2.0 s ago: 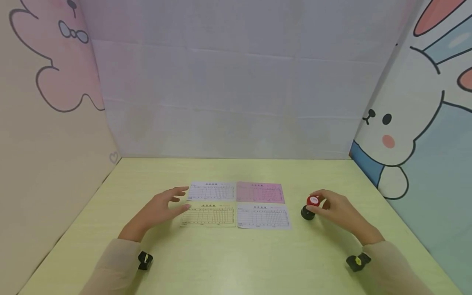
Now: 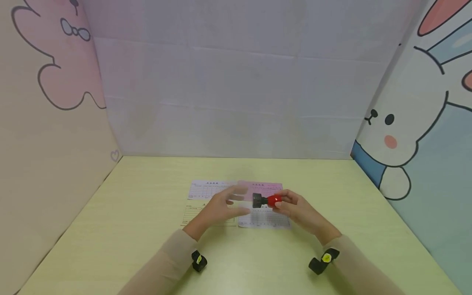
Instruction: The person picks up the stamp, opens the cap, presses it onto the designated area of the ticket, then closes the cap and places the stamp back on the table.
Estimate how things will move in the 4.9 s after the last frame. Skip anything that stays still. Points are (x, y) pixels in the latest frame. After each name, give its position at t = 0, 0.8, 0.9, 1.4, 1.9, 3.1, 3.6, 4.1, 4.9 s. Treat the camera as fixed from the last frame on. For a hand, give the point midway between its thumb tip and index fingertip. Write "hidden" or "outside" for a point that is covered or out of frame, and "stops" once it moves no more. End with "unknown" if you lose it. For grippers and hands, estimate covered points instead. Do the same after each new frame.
round black stamp cap: (255, 200) (248, 198) (247, 198) (246, 197) (246, 199) (241, 198) (233, 194) (216, 192) (175, 193)
left hand: (248, 200) (252, 198) (252, 199) (250, 198) (250, 200) (245, 198) (235, 196) (216, 194) (175, 193)
right hand: (273, 202) (266, 198) (265, 197) (264, 197) (263, 199) (265, 199) (269, 197) (270, 197) (275, 197)

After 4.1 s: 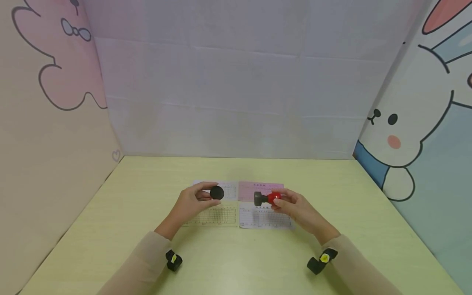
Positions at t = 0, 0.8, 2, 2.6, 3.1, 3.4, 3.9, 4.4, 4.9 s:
round black stamp cap: (217, 193) (176, 194) (164, 210) stops
left hand: (217, 194) (176, 194) (163, 212) (164, 213) (173, 200) (183, 190) (192, 187) (195, 189) unknown
right hand: (271, 197) (276, 198) (274, 197) (273, 195) (272, 194) (271, 194) (270, 194) (270, 194) (258, 188)

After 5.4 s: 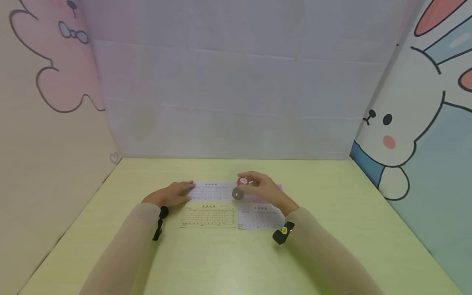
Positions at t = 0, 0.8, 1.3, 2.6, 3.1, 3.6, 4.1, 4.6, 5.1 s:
red-handled stamp with black base: (240, 188) (226, 186) stops
right hand: (238, 182) (221, 180) stops

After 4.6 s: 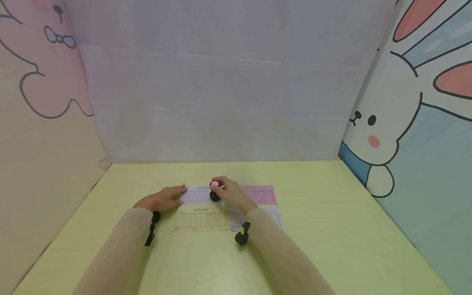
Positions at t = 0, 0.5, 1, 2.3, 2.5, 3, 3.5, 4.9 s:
red-handled stamp with black base: (215, 190) (215, 190) (216, 186) (251, 180) (255, 181) (268, 184) (276, 189) (272, 187)
right hand: (210, 183) (210, 182) (212, 177) (247, 172) (252, 173) (265, 177) (273, 181) (270, 180)

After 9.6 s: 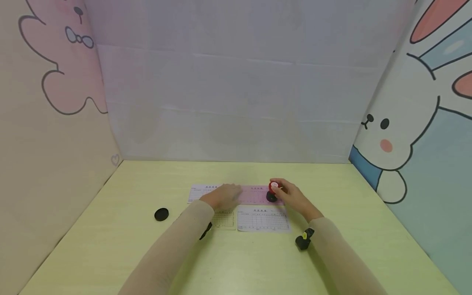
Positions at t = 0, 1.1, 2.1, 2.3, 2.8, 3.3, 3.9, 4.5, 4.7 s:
red-handled stamp with black base: (273, 191) (272, 191) (275, 185) (277, 184) (280, 185) (280, 184) (273, 185) (264, 187) (263, 188)
left hand: (242, 195) (240, 193) (240, 194) (241, 194) (240, 193) (238, 190) (226, 186) (201, 198) (193, 202)
right hand: (270, 185) (269, 184) (274, 177) (276, 176) (278, 176) (279, 175) (272, 177) (263, 180) (261, 181)

